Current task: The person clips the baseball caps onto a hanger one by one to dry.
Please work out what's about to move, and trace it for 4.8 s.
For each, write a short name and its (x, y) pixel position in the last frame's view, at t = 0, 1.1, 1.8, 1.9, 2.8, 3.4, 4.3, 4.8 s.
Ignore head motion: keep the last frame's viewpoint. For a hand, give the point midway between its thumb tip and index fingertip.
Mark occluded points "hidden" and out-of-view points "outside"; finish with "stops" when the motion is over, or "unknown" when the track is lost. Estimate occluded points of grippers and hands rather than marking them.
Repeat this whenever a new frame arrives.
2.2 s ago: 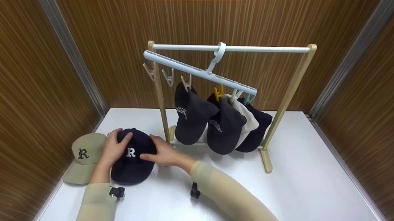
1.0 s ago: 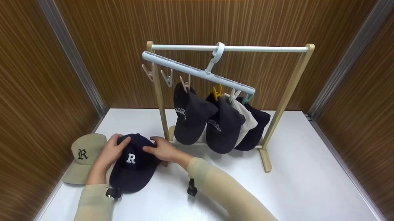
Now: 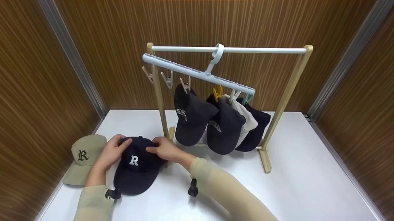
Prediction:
navy cap with white R: (137, 165) (142, 164) (145, 161) (144, 161) (150, 156) (154, 153) (159, 149) (165, 148)
left hand: (134, 139) (136, 139) (137, 136) (136, 135) (142, 131) (146, 127) (153, 122) (159, 121)
right hand: (151, 148) (154, 146) (156, 143) (156, 143) (163, 138) (167, 136) (174, 132) (181, 131)

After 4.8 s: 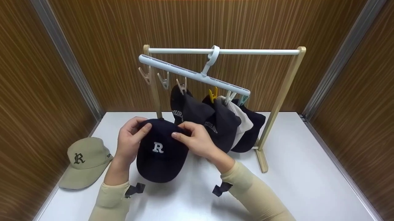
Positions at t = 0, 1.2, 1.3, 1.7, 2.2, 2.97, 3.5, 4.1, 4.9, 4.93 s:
navy cap with white R: (162, 150) (165, 143) (165, 142) (164, 141) (163, 142) (161, 142) stops
left hand: (155, 122) (157, 112) (157, 111) (153, 110) (151, 112) (149, 112) (149, 113) (148, 115) (152, 114) (152, 114)
right hand: (177, 132) (181, 122) (181, 121) (177, 113) (169, 94) (167, 82) (167, 83) (167, 80) (168, 84) (168, 84)

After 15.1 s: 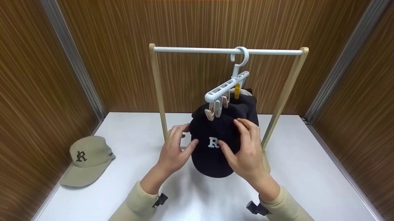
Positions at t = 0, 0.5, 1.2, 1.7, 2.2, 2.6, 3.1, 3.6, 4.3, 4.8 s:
navy cap with white R: (214, 144) (214, 143) (213, 142) (210, 139) (208, 137) (206, 134) stops
left hand: (198, 131) (197, 131) (183, 133) (174, 128) (162, 123) (152, 121) (135, 126) (115, 138) (87, 155) (73, 155)
right hand: (230, 129) (228, 132) (218, 140) (205, 148) (193, 151) (185, 151) (177, 158) (169, 166) (157, 175) (147, 170)

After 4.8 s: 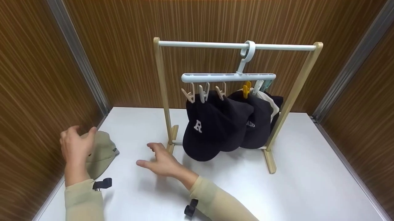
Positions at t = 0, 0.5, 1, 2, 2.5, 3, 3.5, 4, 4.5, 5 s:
khaki cap with black R: (91, 155) (91, 155) (91, 155) (90, 127) (92, 122) (95, 119) (105, 120) (110, 120) (114, 124) (118, 127)
left hand: (89, 125) (86, 123) (94, 124) (107, 119) (112, 118) (118, 118) (128, 121) (134, 121) (138, 126) (140, 126)
right hand: (146, 151) (140, 151) (141, 147) (146, 140) (149, 138) (150, 135) (153, 133) (155, 129) stops

